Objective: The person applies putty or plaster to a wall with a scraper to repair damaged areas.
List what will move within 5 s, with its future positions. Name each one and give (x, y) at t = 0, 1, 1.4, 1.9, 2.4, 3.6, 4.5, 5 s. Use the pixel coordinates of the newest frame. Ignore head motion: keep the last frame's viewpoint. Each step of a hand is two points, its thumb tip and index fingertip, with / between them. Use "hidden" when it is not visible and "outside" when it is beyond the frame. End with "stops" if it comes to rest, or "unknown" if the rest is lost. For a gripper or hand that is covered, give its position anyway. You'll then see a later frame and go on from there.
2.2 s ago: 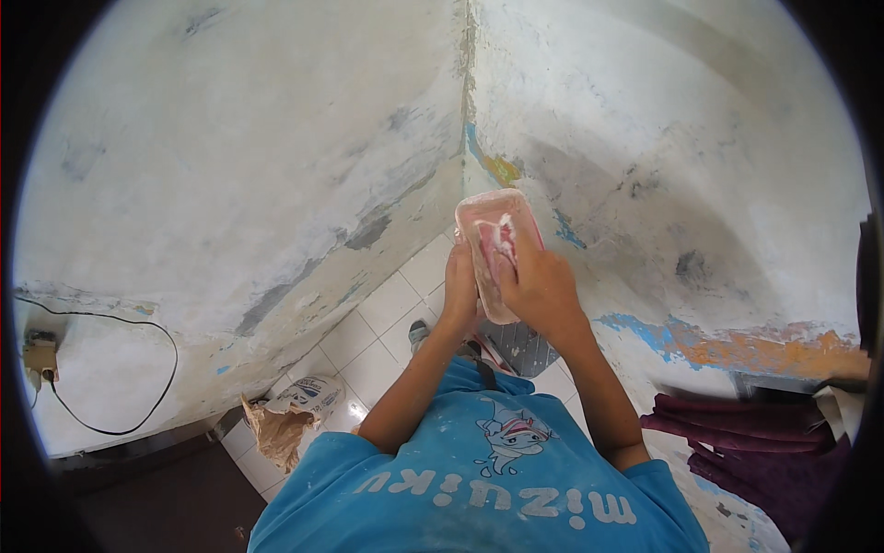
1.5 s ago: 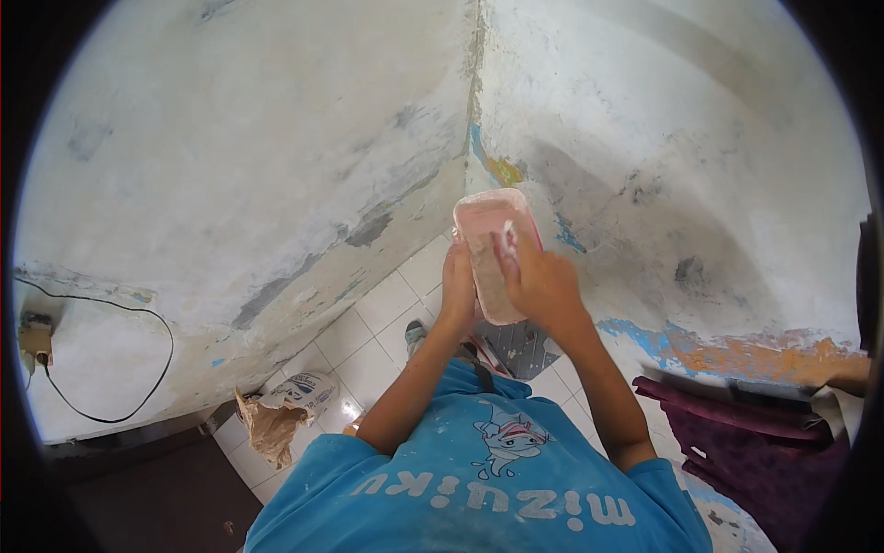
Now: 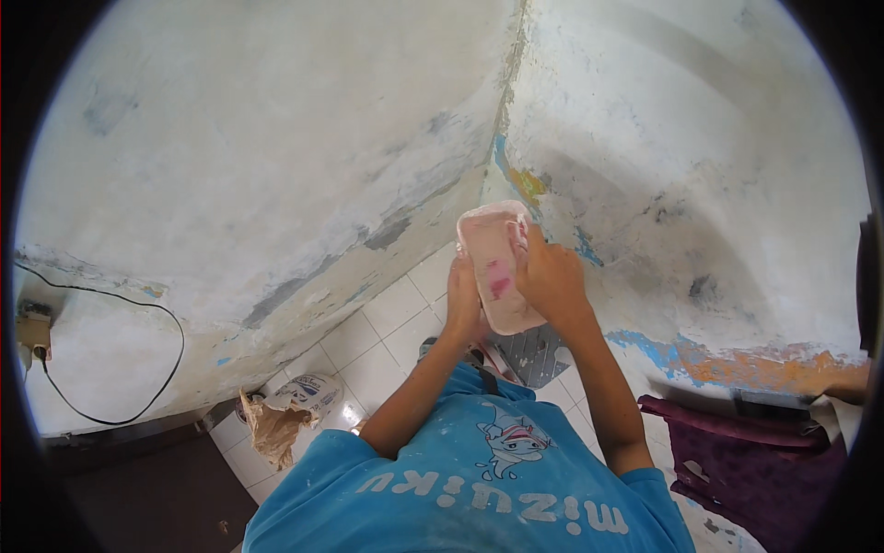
pink rectangular putty tub: (501, 267) (450, 264) (447, 264) (435, 262) (438, 257) (458, 274) (502, 278) (515, 274)
red plastic putty scraper: (518, 241) (446, 247) (431, 254) (421, 251) (426, 249) (443, 263) (498, 259) (515, 249)
left hand: (464, 249)/(489, 243) (416, 240)/(444, 248) (405, 239)/(437, 239) (402, 239)/(426, 241) (402, 235)/(429, 239) (418, 245)/(447, 250) (467, 256)/(488, 257) (475, 258)/(497, 254)
right hand: (517, 256)/(524, 233) (444, 257)/(461, 247) (441, 261)/(455, 236) (424, 263)/(439, 238) (428, 259)/(447, 235) (442, 272)/(453, 252) (505, 271)/(511, 241) (522, 265)/(525, 239)

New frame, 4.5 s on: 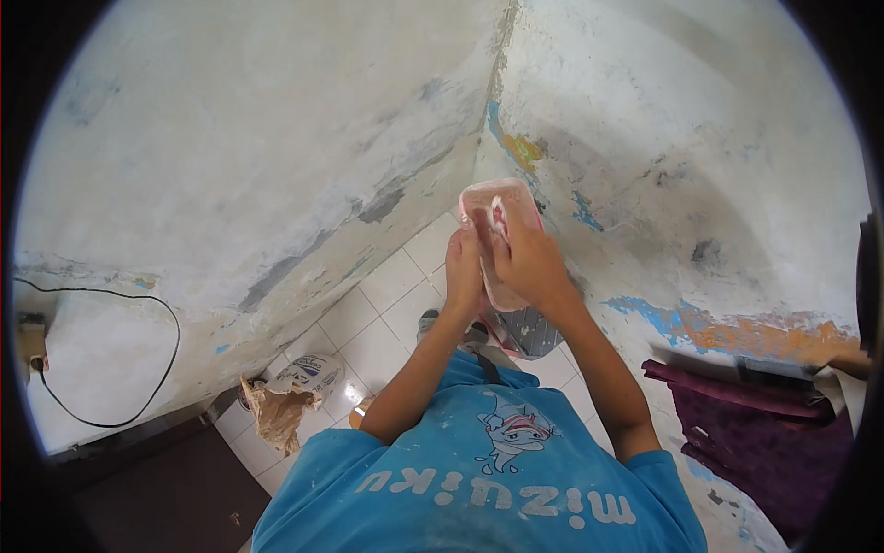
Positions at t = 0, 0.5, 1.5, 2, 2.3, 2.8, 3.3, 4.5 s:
pink rectangular putty tub: (500, 245) (512, 240) (493, 227) (501, 236) (498, 237) (504, 239) (501, 213) (458, 194)
red plastic putty scraper: (496, 224) (512, 213) (503, 231) (501, 222) (496, 219) (503, 220) (505, 181) (480, 163)
left hand: (463, 223)/(485, 224) (471, 224)/(493, 220) (453, 237)/(461, 218) (451, 237)/(470, 214) (453, 233)/(476, 214) (465, 229)/(483, 216) (452, 198)/(473, 189) (412, 164)/(445, 168)
right hand: (503, 236)/(508, 205) (521, 230)/(522, 203) (517, 244)/(511, 211) (510, 234)/(506, 208) (513, 235)/(508, 206) (515, 238)/(515, 199) (513, 198)/(523, 163) (470, 173)/(489, 159)

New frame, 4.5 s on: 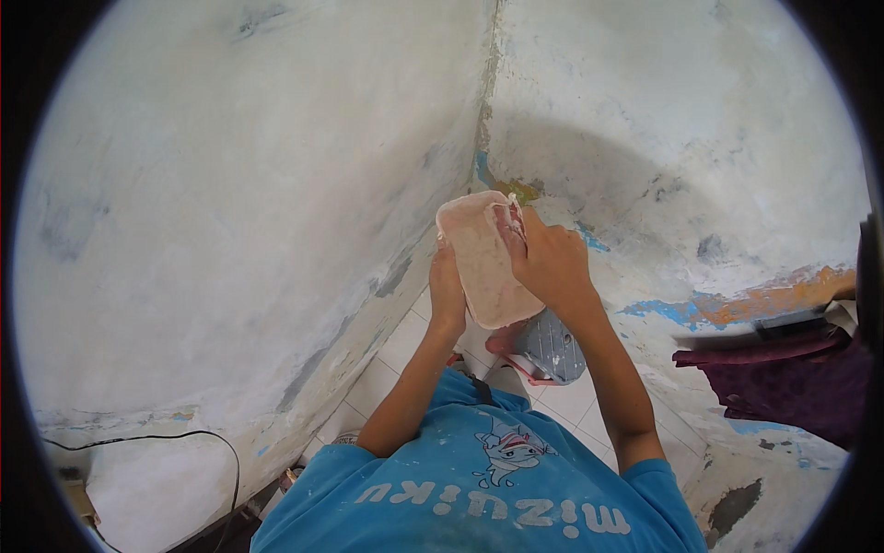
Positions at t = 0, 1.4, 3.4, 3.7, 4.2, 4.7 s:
pink rectangular putty tub: (490, 259) (498, 276) (487, 290) (476, 292) (482, 289) (469, 316)
red plastic putty scraper: (511, 227) (558, 310) (499, 331) (518, 320) (562, 217) (575, 115)
left hand: (442, 239)/(469, 234) (487, 218)/(510, 236) (502, 249)/(482, 271) (467, 250)/(474, 272) (450, 261)/(472, 264) (431, 294)/(457, 290)
right hand: (505, 238)/(517, 220) (590, 328)/(573, 316) (507, 310)/(502, 309) (530, 303)/(520, 299) (579, 223)/(570, 214) (582, 126)/(583, 114)

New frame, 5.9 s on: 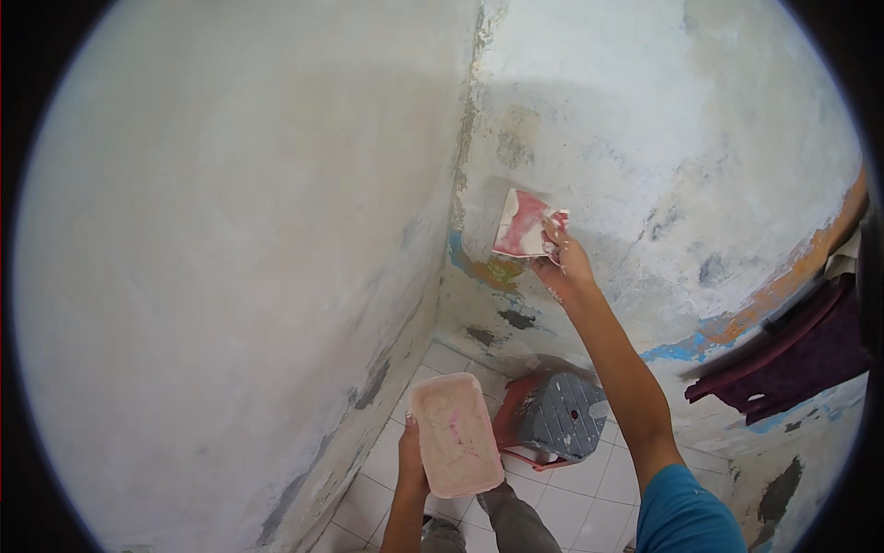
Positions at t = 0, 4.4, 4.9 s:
red plastic putty scraper: (528, 227) (553, 233) (576, 255)
right hand: (559, 206)/(550, 208) (563, 255)/(556, 227) (579, 271)/(579, 241)

